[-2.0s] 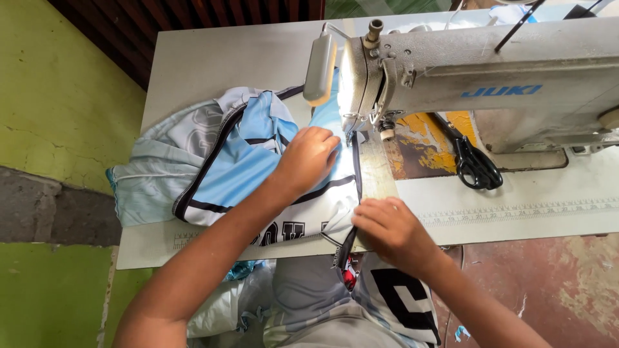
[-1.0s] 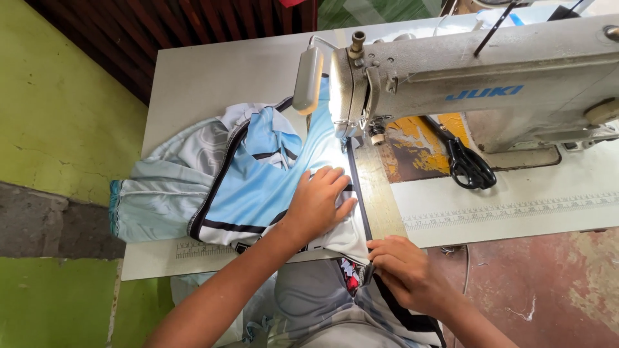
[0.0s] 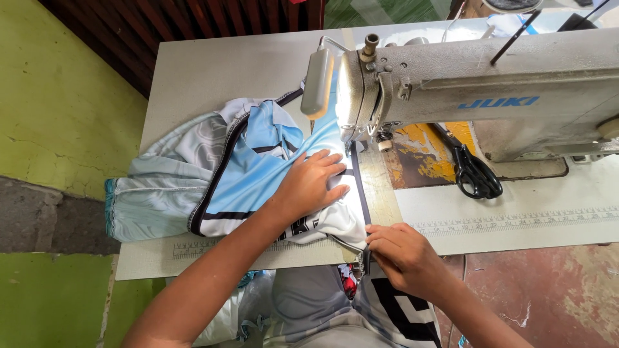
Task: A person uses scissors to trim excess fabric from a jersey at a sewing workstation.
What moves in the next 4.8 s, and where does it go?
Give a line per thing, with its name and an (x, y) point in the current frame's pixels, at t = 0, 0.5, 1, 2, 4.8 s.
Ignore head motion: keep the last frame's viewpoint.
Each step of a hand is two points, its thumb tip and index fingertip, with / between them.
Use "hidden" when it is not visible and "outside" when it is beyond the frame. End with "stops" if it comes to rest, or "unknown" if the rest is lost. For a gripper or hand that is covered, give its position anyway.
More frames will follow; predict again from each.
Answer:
light blue and white jersey with black trim: (251, 176) (250, 170) (248, 166) (249, 162) (240, 195)
left hand: (346, 189)/(342, 170) (344, 175)/(344, 154) (342, 170)/(343, 147) (354, 163)/(340, 143) (339, 223)/(320, 171)
right hand: (373, 250)/(372, 255) (369, 237)/(367, 237) (363, 231)/(363, 232) (381, 226)/(376, 216) (550, 163)/(551, 163)

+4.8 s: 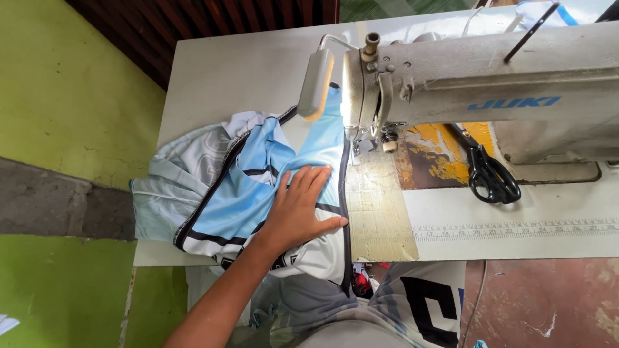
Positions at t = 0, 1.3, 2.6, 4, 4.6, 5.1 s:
light blue and white jersey with black trim: (250, 191) (251, 203) (248, 206) (243, 204) (242, 216) (241, 212)
black-handled scissors: (482, 164) (472, 209) (420, 269) (362, 259) (406, 263) (381, 247)
left hand: (346, 223)/(330, 171) (346, 197)/(323, 187) (346, 210)/(338, 205) (297, 203)/(307, 203) (326, 188)/(338, 176) (309, 186)/(301, 184)
right hand: (581, 169)/(583, 168) (485, 239)/(506, 249) (452, 313)/(443, 286) (381, 298)/(377, 276) (431, 307)/(424, 284) (405, 290)/(407, 259)

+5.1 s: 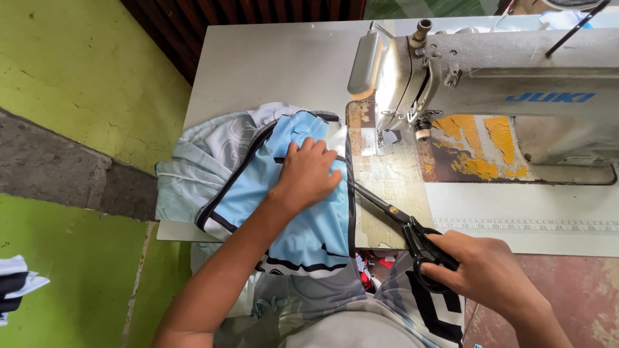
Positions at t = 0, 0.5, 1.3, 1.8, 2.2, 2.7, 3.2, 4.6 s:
light blue and white jersey with black trim: (266, 189) (264, 189) (264, 189) (266, 190) (258, 197) (262, 198) (259, 198) (248, 220)
black-handled scissors: (408, 224) (408, 220) (404, 193) (400, 231) (416, 244) (407, 219) (396, 223) (519, 182)
left hand: (334, 167)/(326, 165) (343, 152)/(334, 155) (342, 152)/(338, 152) (331, 130)/(352, 130) (284, 186)/(287, 187) (313, 189)/(323, 185) (313, 176)/(309, 183) (197, 242)/(186, 236)
right hand: (427, 270)/(428, 242) (426, 264)/(429, 238) (421, 233)/(428, 210) (422, 271)/(421, 249) (445, 285)/(439, 260) (437, 266)/(432, 236) (424, 266)/(419, 238) (531, 222)/(525, 217)

